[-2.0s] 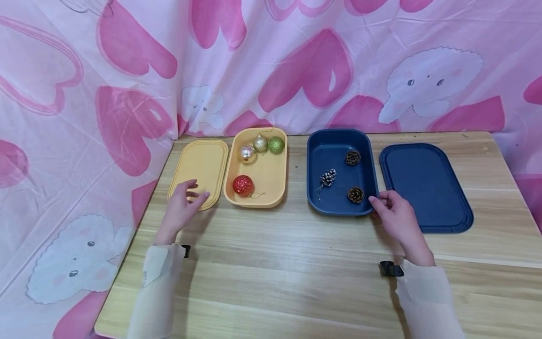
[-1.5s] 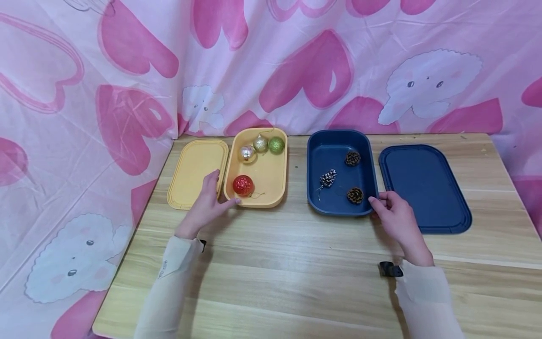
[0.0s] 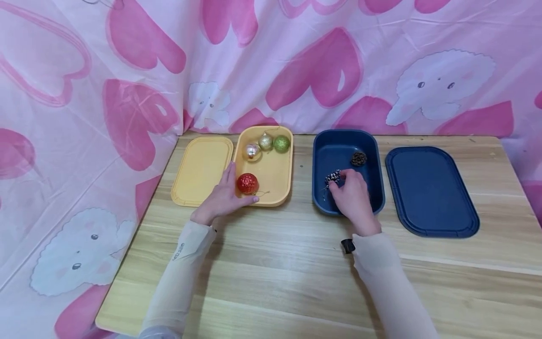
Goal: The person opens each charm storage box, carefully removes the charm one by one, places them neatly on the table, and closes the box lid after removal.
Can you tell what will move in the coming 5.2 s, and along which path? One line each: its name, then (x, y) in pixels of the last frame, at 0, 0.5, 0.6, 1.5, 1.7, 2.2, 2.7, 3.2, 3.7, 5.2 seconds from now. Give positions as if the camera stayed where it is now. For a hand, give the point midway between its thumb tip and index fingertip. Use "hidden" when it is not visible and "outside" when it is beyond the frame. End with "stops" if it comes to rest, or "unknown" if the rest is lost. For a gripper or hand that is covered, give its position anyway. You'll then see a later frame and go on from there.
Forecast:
white-tipped pinecone ornament: (333, 178) (333, 177) (332, 177) (327, 182) (326, 183) (326, 186) (329, 184) (332, 180) (334, 175) (336, 167)
right hand: (338, 177) (336, 173) (335, 174) (327, 182) (326, 183) (327, 185) (329, 185) (330, 179) (332, 173) (338, 167)

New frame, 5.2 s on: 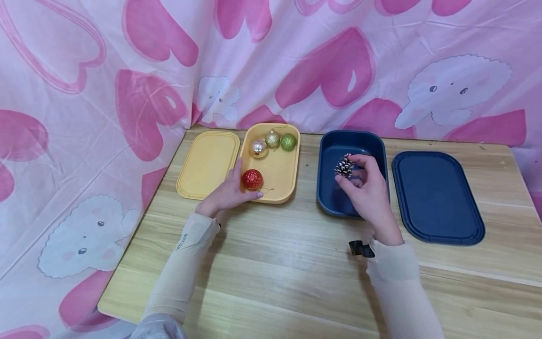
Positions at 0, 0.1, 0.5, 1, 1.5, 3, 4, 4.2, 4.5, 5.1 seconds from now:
white-tipped pinecone ornament: (344, 167) (344, 167) (337, 170) (324, 175) (315, 180) (285, 207) (275, 217) (274, 220) stops
right hand: (346, 167) (345, 167) (337, 171) (326, 177) (317, 183) (286, 213) (275, 222) (275, 225) stops

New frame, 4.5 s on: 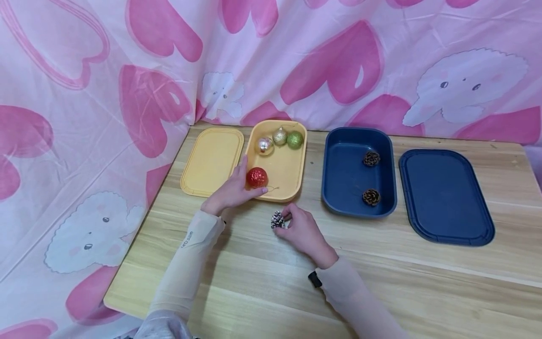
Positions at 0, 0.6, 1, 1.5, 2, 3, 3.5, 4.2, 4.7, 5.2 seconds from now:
right hand: (278, 225) (276, 226) (275, 225) (275, 225) (274, 225) (275, 226) (284, 215) (343, 190) (361, 189) (363, 190)

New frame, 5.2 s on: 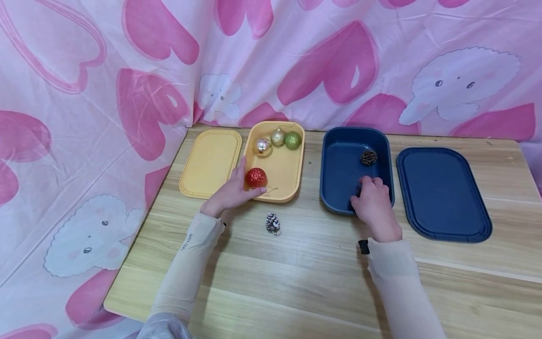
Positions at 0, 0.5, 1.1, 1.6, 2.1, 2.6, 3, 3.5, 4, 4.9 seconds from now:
brown pinecone ornament: hidden (356, 193) (355, 192) (355, 190) (355, 189) (357, 187) (356, 184) (354, 183) (353, 180) (354, 176)
right hand: (360, 189) (359, 191) (355, 193) (354, 192) (353, 189) (354, 186) (353, 182) (353, 184) (353, 178) (354, 175)

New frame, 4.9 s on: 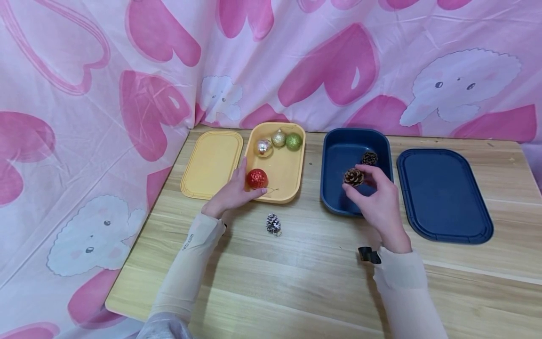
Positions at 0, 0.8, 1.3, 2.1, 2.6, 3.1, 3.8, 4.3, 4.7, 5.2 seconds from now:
brown pinecone ornament: (354, 177) (352, 178) (346, 183) (326, 197) (314, 206) (308, 215) (307, 223) (307, 226) stops
right hand: (354, 176) (351, 177) (345, 182) (325, 197) (313, 206) (307, 217) (306, 225) (307, 230) stops

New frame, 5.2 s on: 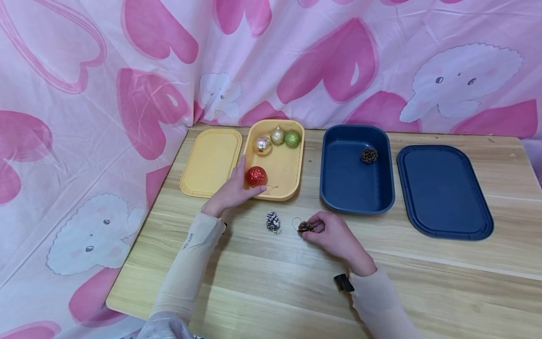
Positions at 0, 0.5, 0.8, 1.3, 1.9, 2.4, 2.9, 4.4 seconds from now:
right hand: (307, 231) (307, 231) (308, 231) (308, 229) (306, 227) (306, 227) (306, 227) (323, 209)

